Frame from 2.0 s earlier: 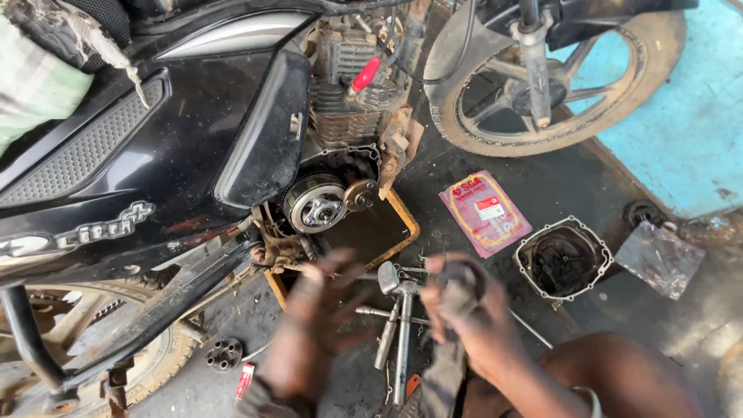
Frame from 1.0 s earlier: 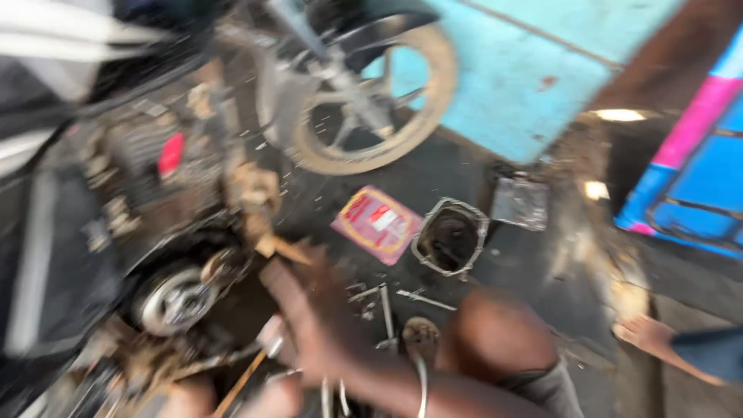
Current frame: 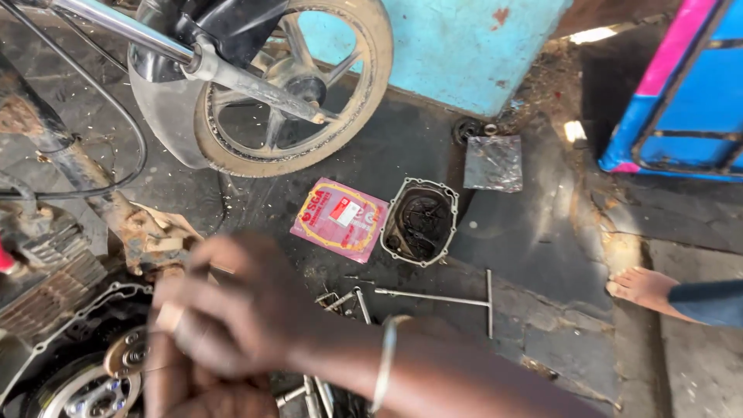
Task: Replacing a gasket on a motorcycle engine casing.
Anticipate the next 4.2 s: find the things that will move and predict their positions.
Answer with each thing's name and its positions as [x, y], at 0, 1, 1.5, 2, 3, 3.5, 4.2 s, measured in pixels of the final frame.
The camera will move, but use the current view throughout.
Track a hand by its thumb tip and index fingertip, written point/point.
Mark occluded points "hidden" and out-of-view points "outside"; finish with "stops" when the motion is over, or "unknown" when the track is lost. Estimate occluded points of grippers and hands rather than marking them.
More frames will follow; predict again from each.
red plastic parts packet: [340, 219] [340, 219] [347, 198] [281, 230] outside outside outside
yellow and green gasket: [340, 219] [340, 219] [347, 198] [281, 230] [309, 359] outside outside
right hand: [168, 324]/[178, 305] [417, 216]/[345, 213] [362, 246]/[364, 233] [325, 277]/[334, 273] [287, 409]/[283, 374] [328, 407]/[303, 374] outside

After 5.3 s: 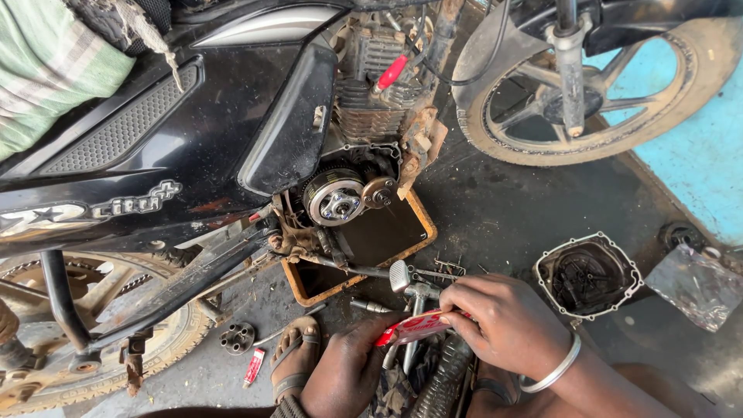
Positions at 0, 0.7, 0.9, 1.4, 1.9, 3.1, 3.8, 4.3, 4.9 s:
red plastic parts packet: [416, 326] [422, 338] [424, 332] [435, 333] [429, 315] [450, 302] [440, 317] [425, 335] [415, 335]
yellow and green gasket: [416, 326] [426, 329] [429, 330] [435, 332] [431, 313] [450, 298] [440, 317] [425, 332] [415, 333]
left hand: [384, 347]/[400, 317] [384, 362]/[405, 315] [396, 366]/[402, 330] [383, 363]/[388, 358] [379, 362]/[387, 360] [398, 343]/[402, 335] [408, 335]/[406, 341] [408, 332]/[406, 339] [400, 324]/[404, 325]
right hand: [445, 318]/[451, 311] [463, 326]/[453, 317] [476, 314]/[471, 305] [489, 306]/[475, 300] [493, 290]/[476, 279] [499, 281]/[487, 259] [455, 286]/[435, 270] [445, 299]/[443, 288] [438, 297]/[428, 270]

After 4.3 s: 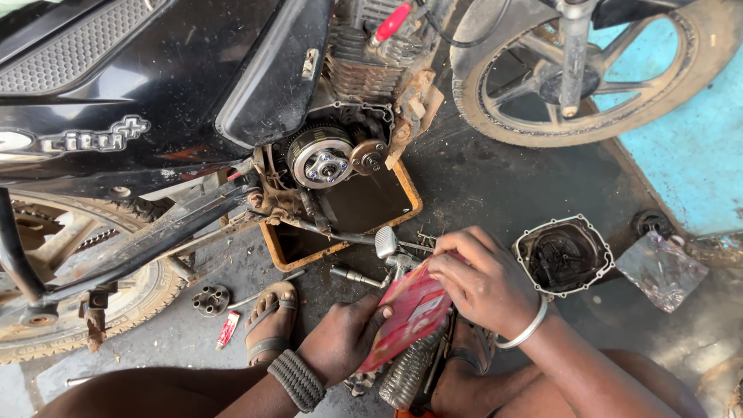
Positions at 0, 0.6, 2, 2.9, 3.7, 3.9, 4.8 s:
red plastic parts packet: [409, 313] [399, 313] [392, 316] [423, 290] [392, 300] [381, 318] [440, 155]
yellow and green gasket: [409, 311] [398, 311] [392, 312] [424, 287] [487, 251] [551, 228] [629, 219]
left hand: [391, 310]/[386, 316] [383, 300]/[386, 302] [375, 287]/[392, 283] [349, 334]/[353, 322] [325, 326]/[335, 317] [335, 334]/[343, 326] [502, 282]/[500, 271]
right hand: [434, 279]/[432, 267] [425, 276]/[418, 247] [428, 265]/[426, 249] [481, 258]/[479, 251] [558, 224]/[552, 214] [614, 212]/[612, 201] [708, 225]/[717, 220]

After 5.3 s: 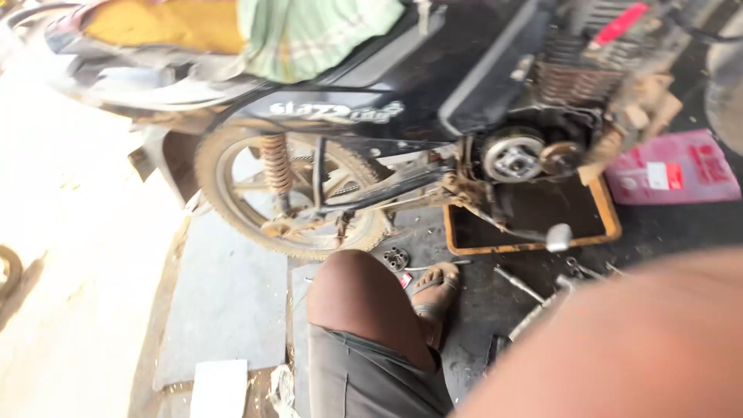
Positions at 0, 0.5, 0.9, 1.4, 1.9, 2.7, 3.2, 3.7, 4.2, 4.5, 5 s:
yellow and green gasket: [719, 299] [689, 336] [549, 316] [489, 277] [460, 275] [438, 208] [496, 195] [490, 211] [478, 209] [446, 188] [440, 231]
left hand: [510, 211]/[533, 198] [530, 230]/[545, 211] [493, 297]/[502, 262] [415, 274]/[424, 263] [383, 269]/[391, 265] [371, 223]/[374, 216] [381, 225]/[381, 209] [488, 256]/[487, 218] [456, 227]/[459, 213] [414, 217]/[415, 205] [370, 231]/[377, 221]

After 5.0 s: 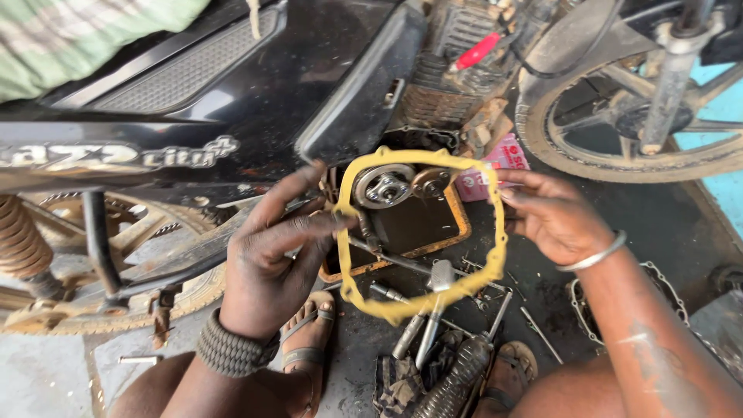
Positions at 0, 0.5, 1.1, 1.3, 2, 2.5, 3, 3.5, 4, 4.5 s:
yellow and green gasket: [423, 232] [412, 196] [407, 201] [408, 201] [432, 212] [434, 189] [414, 196] [407, 205] [406, 185] [407, 171]
left hand: [333, 235]/[348, 223] [322, 230]/[327, 206] [323, 231]/[325, 215] [322, 235]/[324, 213] [326, 222]/[329, 220] [338, 228]/[340, 214] [331, 218]/[328, 216] [331, 217]/[326, 210] [337, 198]/[331, 192] [343, 182]/[338, 179]
right hand: [513, 190]/[495, 184] [506, 193]/[496, 177] [491, 182]/[487, 176] [493, 181]/[488, 174] [550, 199]/[540, 196] [520, 217]/[529, 172] [496, 199]/[496, 190] [480, 205]/[485, 199] [472, 175]/[472, 171] [468, 162]/[469, 157]

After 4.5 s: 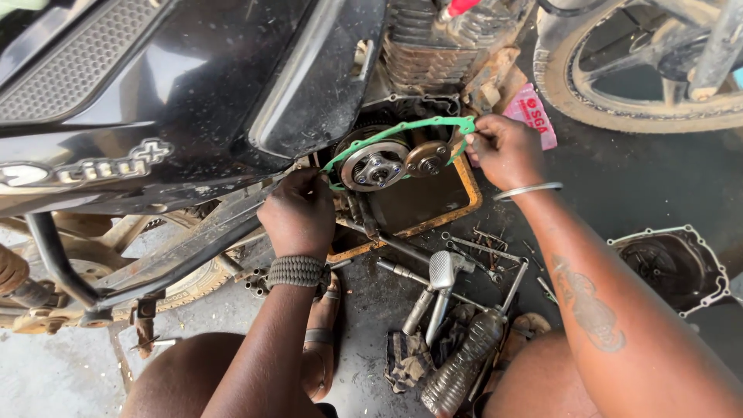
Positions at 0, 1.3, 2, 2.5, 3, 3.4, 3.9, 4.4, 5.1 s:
left hand: [322, 178]/[318, 174] [327, 183]/[316, 162] [331, 188]/[316, 160] [331, 183]/[317, 160] [325, 193]/[308, 160] [332, 221]/[309, 172] [340, 226]/[308, 174] [342, 222]/[310, 169] [342, 215]/[326, 151]
right hand: [468, 139]/[469, 133] [459, 125]/[463, 121] [458, 121]/[468, 116] [458, 117]/[468, 116] [456, 114]/[469, 116] [457, 117]/[465, 116] [453, 119]/[461, 115] [453, 118]/[464, 117] [441, 114]/[464, 120]

